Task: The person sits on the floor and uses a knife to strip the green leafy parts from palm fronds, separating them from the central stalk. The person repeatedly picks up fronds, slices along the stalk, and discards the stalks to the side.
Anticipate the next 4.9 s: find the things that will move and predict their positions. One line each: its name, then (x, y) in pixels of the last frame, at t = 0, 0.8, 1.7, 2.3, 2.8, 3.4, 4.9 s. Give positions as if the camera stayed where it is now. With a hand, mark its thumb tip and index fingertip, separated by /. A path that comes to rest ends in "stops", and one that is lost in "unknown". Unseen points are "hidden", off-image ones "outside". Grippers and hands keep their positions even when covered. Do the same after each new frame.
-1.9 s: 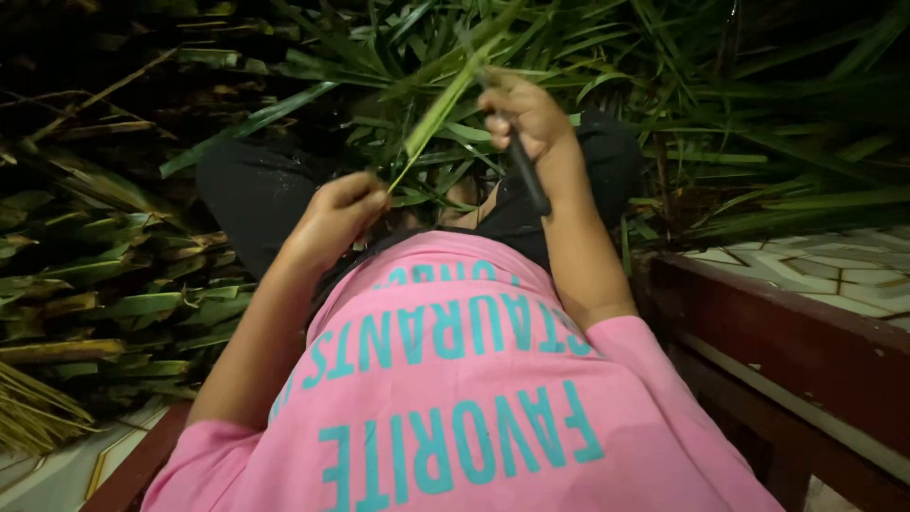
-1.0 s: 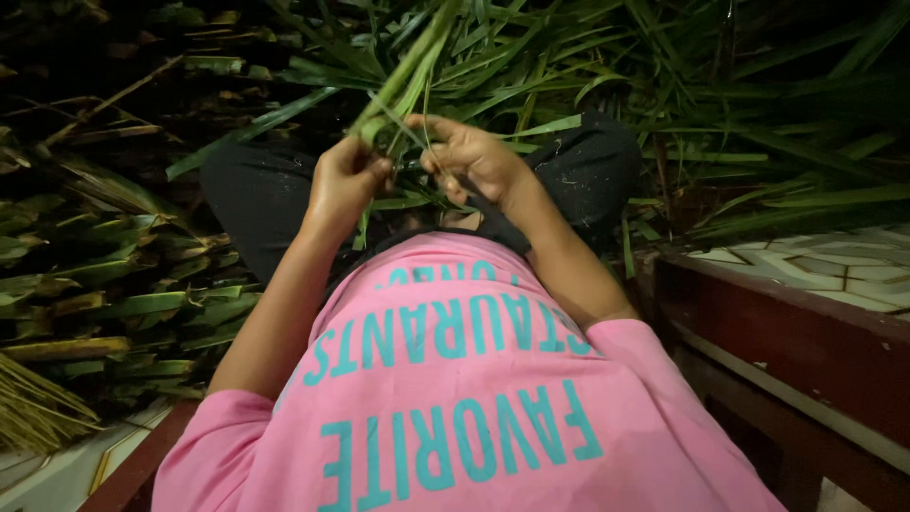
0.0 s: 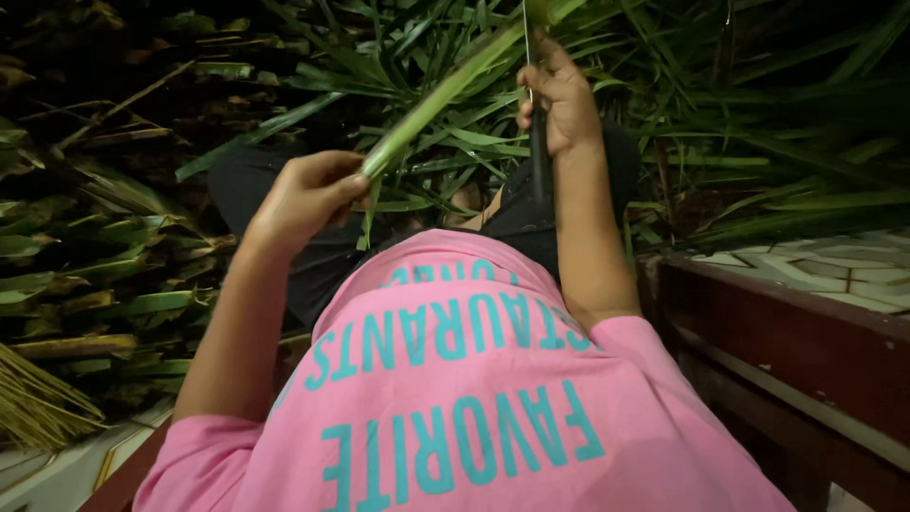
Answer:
black-handled knife: (536, 102) (533, 115) (520, 136) (584, 88) (476, 162) (610, 80) (451, 189)
green palm leaflet with thin midrib: (458, 82) (444, 105) (449, 101) (437, 124) (431, 109) (454, 126) (434, 105)
left hand: (363, 177)/(370, 162) (358, 216)/(355, 206) (374, 197)/(378, 211) (326, 240)/(325, 261) (368, 205)/(377, 214) (305, 279)/(317, 285) (386, 179)/(387, 186)
right hand: (526, 72)/(530, 34) (522, 85)/(511, 48) (496, 104)/(486, 69) (581, 45)/(571, 17) (461, 157)/(439, 108) (622, 15)/(616, 1) (449, 158)/(414, 129)

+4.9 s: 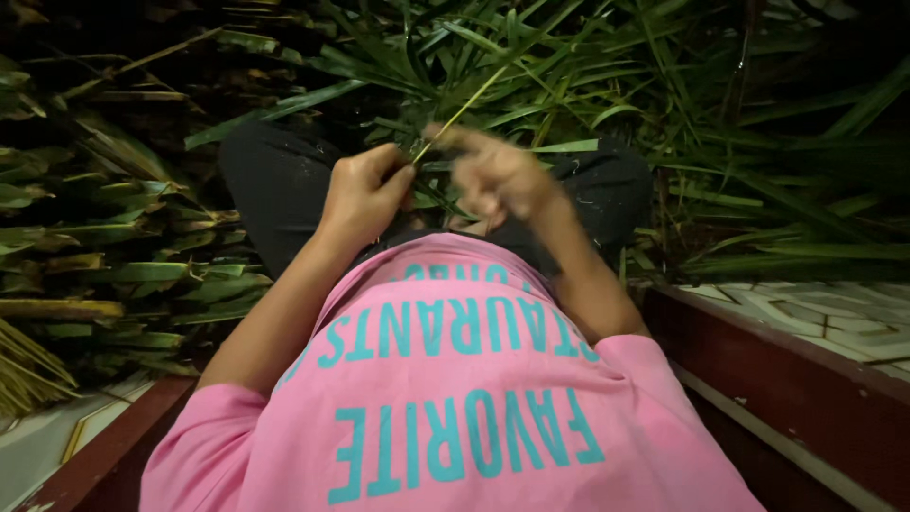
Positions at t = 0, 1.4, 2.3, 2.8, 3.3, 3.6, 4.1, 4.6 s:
black-handled knife: (472, 192) (483, 180) (529, 153) (508, 151) (542, 139) (499, 177) (462, 181) (445, 177)
green palm leaflet with thin midrib: (466, 105) (501, 87) (481, 95) (468, 96) (480, 106) (464, 110) (426, 114) (402, 129)
left hand: (407, 173)/(407, 181) (417, 168)/(417, 164) (415, 176)/(420, 182) (405, 181)/(416, 185) (390, 214)/(389, 230) (385, 199)/(386, 198) (361, 183)/(372, 163) (370, 165)/(371, 156)
right hand: (475, 160)/(442, 127) (474, 159)/(460, 108) (501, 124)/(471, 88) (481, 134)/(457, 84) (523, 101)/(509, 53) (476, 148)/(452, 106) (448, 161)/(434, 113) (433, 158)/(424, 112)

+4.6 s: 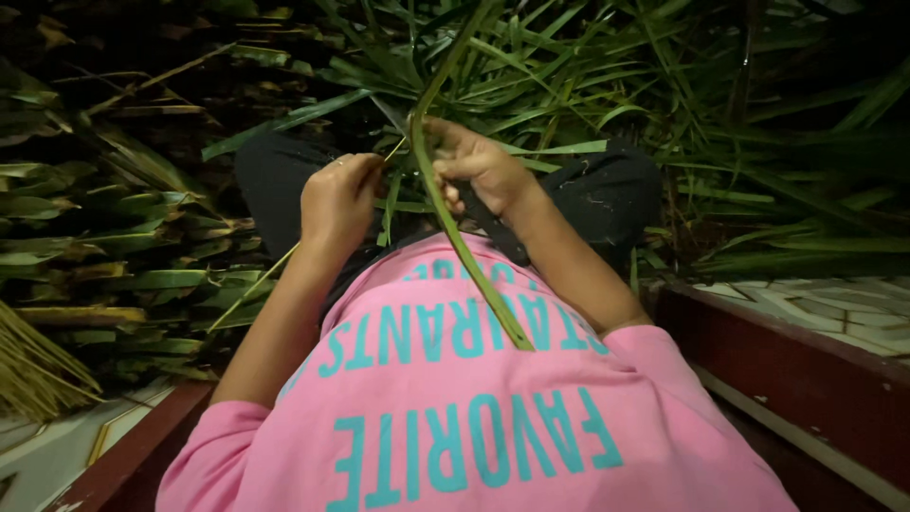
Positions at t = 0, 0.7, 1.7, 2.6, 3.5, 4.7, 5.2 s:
black-handled knife: (452, 182) (492, 139) (491, 143) (493, 149) (528, 132) (548, 149) (711, 121)
green palm leaflet with thin midrib: (409, 137) (426, 136) (429, 145) (432, 170) (451, 128) (446, 140) (461, 167)
left hand: (379, 172)/(381, 164) (363, 201)/(367, 198) (365, 216)/(374, 216) (372, 213)/(365, 223) (320, 221)/(323, 184) (364, 134)/(374, 112) (251, 283)/(224, 244)
right hand: (441, 163)/(430, 120) (476, 124)/(463, 95) (481, 129)/(471, 105) (480, 133)/(466, 102) (507, 114)/(504, 87) (516, 139)/(516, 98) (717, 82)/(720, 69)

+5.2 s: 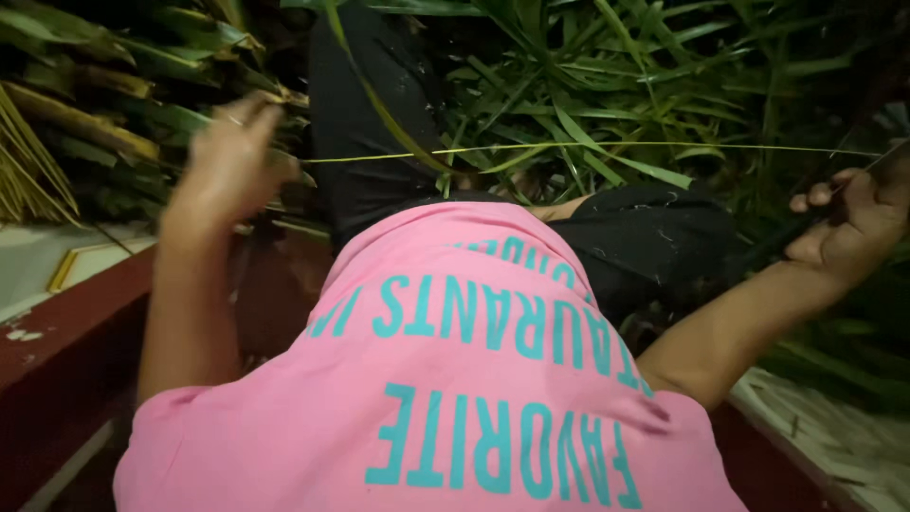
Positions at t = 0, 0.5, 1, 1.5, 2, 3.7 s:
black-handled knife: (825, 210) (562, 156) (645, 109) (532, 152) (726, 158) (773, 227)
green palm leaflet with thin midrib: (569, 144) (427, 63) (402, 66) (597, 48) (622, 98) hidden
left hand: (292, 165)/(279, 109) (321, 150)/(321, 145) (319, 169)/(325, 160) (473, 145)/(476, 132) (384, 102)/(389, 109) unknown
right hand: (855, 175)/(867, 163) (555, 171)/(560, 142) (628, 119)/(634, 95) (535, 165)/(540, 106) (751, 119)/(752, 96) (795, 207)/(789, 195)

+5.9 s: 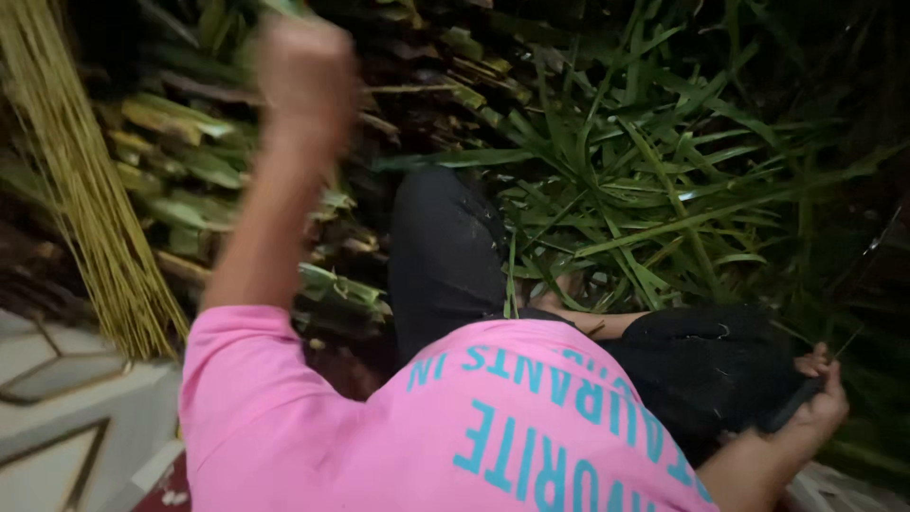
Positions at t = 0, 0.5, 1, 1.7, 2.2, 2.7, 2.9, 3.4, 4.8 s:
black-handled knife: (808, 387) (808, 378) (830, 364) (905, 459) (744, 365) (677, 311) (679, 309) (667, 298) (628, 280)
broad green palm leaflet: (291, 21) (337, 81) (549, 106) (747, 270) (587, 292) (438, 325) (425, 340) (403, 351) (404, 300)
left hand: (356, 91)/(367, 95) (292, 69)/(311, 28) (482, 97)/(523, 78) (610, 192)/(625, 190) (580, 305)/(567, 260) (662, 259)/(646, 260) (653, 261)/(642, 260) (643, 267)/(638, 276) (590, 250)/(588, 253)
right hand: (835, 360)/(824, 342) (831, 358)/(820, 343) (818, 350)/(858, 344) outside (741, 345)/(765, 311) (683, 297)/(695, 263) (686, 291)/(681, 292) (670, 298)/(659, 288) (625, 252)/(624, 260)

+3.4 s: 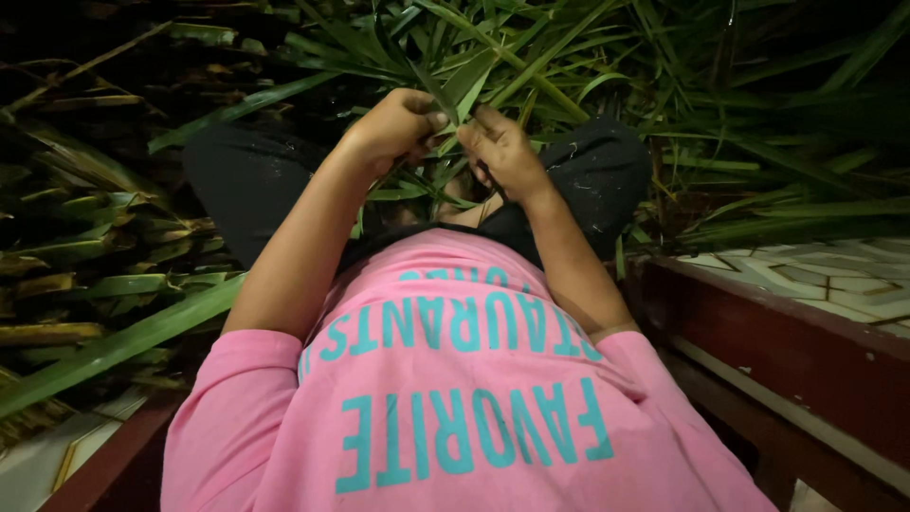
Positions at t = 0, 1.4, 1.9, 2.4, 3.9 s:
black-handled knife: (462, 131) (438, 137) (448, 137) (488, 132) (450, 119)
broad green palm leaflet: (213, 302) (217, 256) (243, 291) (225, 275) (229, 308)
left hand: (447, 117)/(442, 128) (399, 128)/(398, 132) (371, 114)/(365, 130) (374, 122)/(376, 128) (419, 110)/(411, 122)
right hand: (459, 128)/(454, 125) (414, 108)/(425, 119) (431, 112)/(432, 78) (465, 91)/(463, 65) (443, 113)/(448, 52)

